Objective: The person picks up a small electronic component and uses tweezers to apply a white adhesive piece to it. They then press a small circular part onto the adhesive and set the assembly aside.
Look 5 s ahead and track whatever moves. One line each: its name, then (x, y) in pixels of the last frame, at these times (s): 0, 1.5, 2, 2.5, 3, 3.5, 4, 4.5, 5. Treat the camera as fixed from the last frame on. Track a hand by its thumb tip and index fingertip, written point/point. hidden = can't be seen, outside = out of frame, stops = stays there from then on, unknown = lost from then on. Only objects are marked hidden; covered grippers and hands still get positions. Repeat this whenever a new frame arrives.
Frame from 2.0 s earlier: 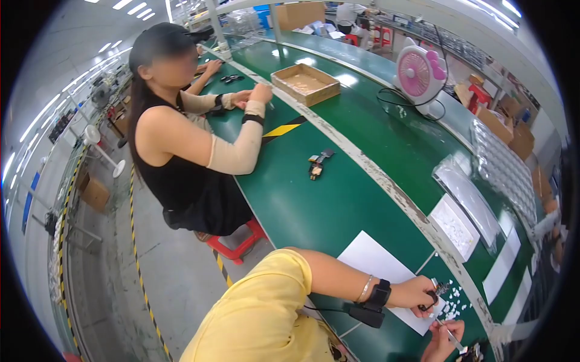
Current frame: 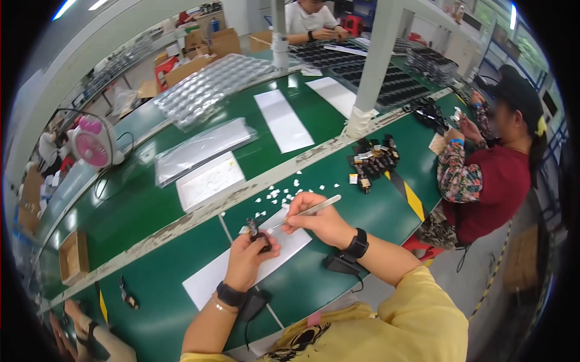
metal tweezers: (313, 210) (349, 168) (345, 171) (348, 173) (344, 176) (339, 179) (335, 184) (317, 201) (307, 239)
black watch case with circuit board and battery: (258, 237) (259, 249) (262, 250) (264, 252) (265, 250) (251, 244) (251, 248) (256, 238) (272, 238)
white backing paper scrap: hidden (329, 195) (327, 201) (329, 204) (327, 212) (321, 217) (319, 223) hidden hidden
left hand: (263, 238)/(268, 235) (260, 252)/(270, 249) (262, 256)/(273, 252) (263, 255)/(275, 252) (265, 254)/(275, 250) (252, 247)/(262, 242) (253, 251)/(263, 247) (253, 240)/(265, 232) (270, 250)/(278, 229)
right hand: (291, 219)/(293, 214) (342, 167)/(337, 166) (338, 171)/(333, 170) (340, 173)/(338, 174) (335, 180)/(333, 180) (327, 185)/(326, 184) (323, 192)/(324, 191) (307, 204)/(307, 203) (289, 248)/(298, 234)

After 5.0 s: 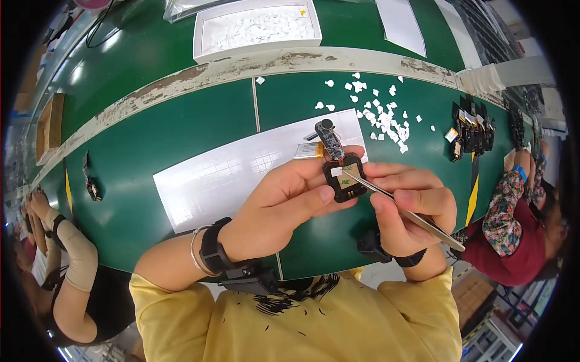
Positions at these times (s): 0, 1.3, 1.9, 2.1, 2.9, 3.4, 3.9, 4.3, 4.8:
metal tweezers: (403, 210) (357, 221) (378, 207) (411, 192) hidden hidden hidden hidden hidden
black watch case with circuit board and battery: (339, 166) (330, 156) (330, 159) (349, 155) (304, 181) (295, 223) (264, 170) (263, 144) (292, 224)
white adhesive square: (336, 171) (322, 164) hidden hidden hidden hidden hidden hidden hidden
left hand: (329, 190)/(352, 153) (321, 178)/(346, 149) (321, 180)/(342, 153) (335, 169)/(356, 144) (305, 170)/(325, 160) (305, 217)/(311, 204) (275, 164)/(282, 150) (277, 133)/(280, 131) (308, 216)/(308, 212)
right hand: (363, 202)/(396, 195) (340, 202)/(346, 205) (349, 190)/(361, 191) (386, 193)/(404, 180) (444, 177)/(441, 177) (428, 211)/(416, 194) (436, 214)/(424, 196) (439, 206)/(426, 186) (429, 202)/(424, 186)

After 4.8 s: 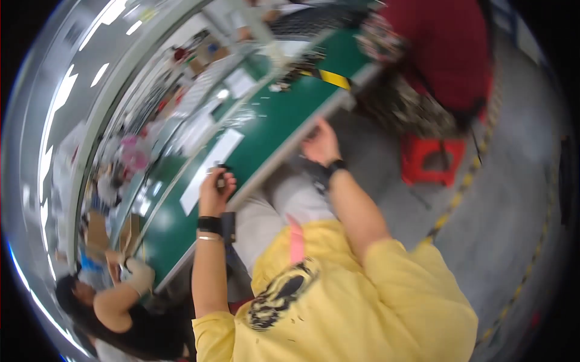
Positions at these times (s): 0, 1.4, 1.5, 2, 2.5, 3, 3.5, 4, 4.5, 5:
metal tweezers: hidden hidden hidden hidden (209, 134) (218, 128) (208, 144) (210, 156) (204, 142) (274, 94)
black watch case with circuit board and battery: (220, 179) (188, 149) (189, 146) (194, 144) (188, 145) (193, 145) (199, 145) (202, 143) (194, 143) (175, 147)
left hand: (219, 169)/(224, 171) (205, 151)/(210, 149) (204, 147)/(209, 146) (206, 145)/(210, 145) (201, 147)/(203, 144) (201, 147)/(205, 145) (202, 153)/(212, 141) (208, 153)/(213, 144) (204, 150)/(210, 145) (180, 171)/(189, 169)
right hand: (318, 118)/(307, 118) (207, 146)/(211, 141) (207, 143)/(210, 139) (211, 141)/(209, 136) (207, 141)/(203, 139) (214, 146)/(212, 144) (212, 145)/(204, 143) (217, 145)/(209, 144) (208, 142)/(202, 137) (274, 97)/(271, 90)

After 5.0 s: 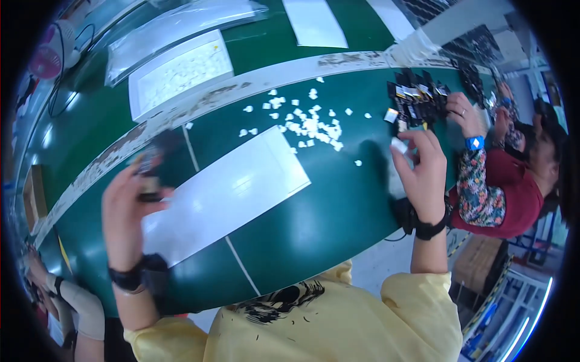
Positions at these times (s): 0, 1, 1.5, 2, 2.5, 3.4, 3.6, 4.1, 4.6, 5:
metal tweezers: (404, 150) (355, 147) (323, 145) (325, 151) (316, 204) (304, 221) (302, 220) (330, 196) (310, 199) (296, 201)
black watch case with circuit board and battery: (150, 176) (80, 258) hidden hidden hidden hidden hidden hidden hidden hidden
black watch case with circuit board and battery: (396, 119) (230, 179) (236, 171) (239, 176) (279, 184) (278, 182) (277, 183) (270, 211) (257, 195) (259, 201)
left hand: (134, 178)/(149, 161) (229, 191)/(246, 175) (229, 182)/(237, 159) (234, 187)/(239, 161) (255, 211)/(266, 167) (252, 208)/(266, 165) (253, 211)/(263, 163) (254, 211)/(276, 198) (253, 201)/(266, 196) (263, 210)/(268, 200)
right hand: (398, 151)/(404, 139) (312, 178)/(300, 171) (304, 156)/(306, 143) (305, 161)/(314, 152) (297, 212)/(308, 201) (288, 218)/(290, 216) (290, 214)/(292, 211) (286, 192)/(271, 179) (281, 203)/(280, 190) (280, 194)/(277, 194)

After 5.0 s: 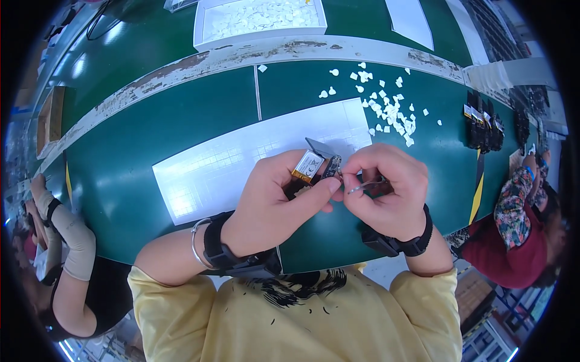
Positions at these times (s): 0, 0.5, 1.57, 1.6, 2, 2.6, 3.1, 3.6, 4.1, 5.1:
metal tweezers: (370, 185) hidden (353, 179) (351, 177) (420, 147) (465, 126) (471, 126) (457, 123) (418, 129) (406, 145)
black watch case with circuit board and battery: (317, 174) (317, 176) (342, 158) (340, 159) (334, 144) (97, 167) (88, 180) (88, 180) (88, 180) hidden
black watch case with circuit board and battery: hidden hidden hidden hidden hidden hidden (464, 122) (423, 144) (307, 134) (317, 139)
left hand: (333, 184)/(338, 175) (329, 179)/(341, 171) (334, 197)/(341, 165) (334, 196)/(339, 164) (310, 152)/(315, 161) (96, 180)/(94, 182) (281, 214)/(287, 180) (364, 241)/(379, 218) (308, 140)/(323, 134) (315, 146)/(329, 133)
right hand: (354, 173)/(353, 172) (348, 191)/(344, 176) (353, 175)/(360, 175) (353, 175)/(362, 176) (394, 187)/(397, 185) (461, 140)/(467, 132) (464, 136)/(477, 126) (444, 150)/(448, 138) (416, 128)/(399, 133) (380, 144)/(391, 139)

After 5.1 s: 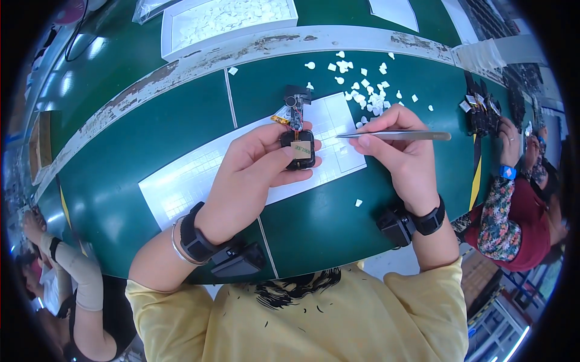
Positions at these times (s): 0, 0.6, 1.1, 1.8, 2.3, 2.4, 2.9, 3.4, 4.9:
metal tweezers: (394, 136) (400, 179) (397, 181) (371, 206) (391, 195) (393, 194) (447, 168) (404, 226) (397, 194)
black watch case with circuit board and battery: (296, 138) (332, 152) (333, 158) (329, 152) (333, 155) (334, 156) (335, 170) (318, 188) (333, 180)
white adhesive square: (332, 138) (328, 157) (324, 166) (318, 158) (321, 162) (322, 163) hidden hidden hidden
left hand: (294, 147)/(309, 130) (322, 176)/(342, 138) (321, 180)/(342, 149) (317, 170)/(340, 134) (320, 179)/(341, 139) (322, 179)/(344, 139) (322, 186)/(344, 162) (322, 173)/(335, 178) (321, 190)/(344, 165)
right hand: (366, 136)/(378, 131) (369, 179)/(392, 167) (364, 184)/(383, 177) (347, 191)/(358, 193) (362, 188)/(373, 184) (361, 189)/(375, 184) (407, 147)/(394, 137) (355, 185)/(353, 187) (348, 178)/(347, 171)

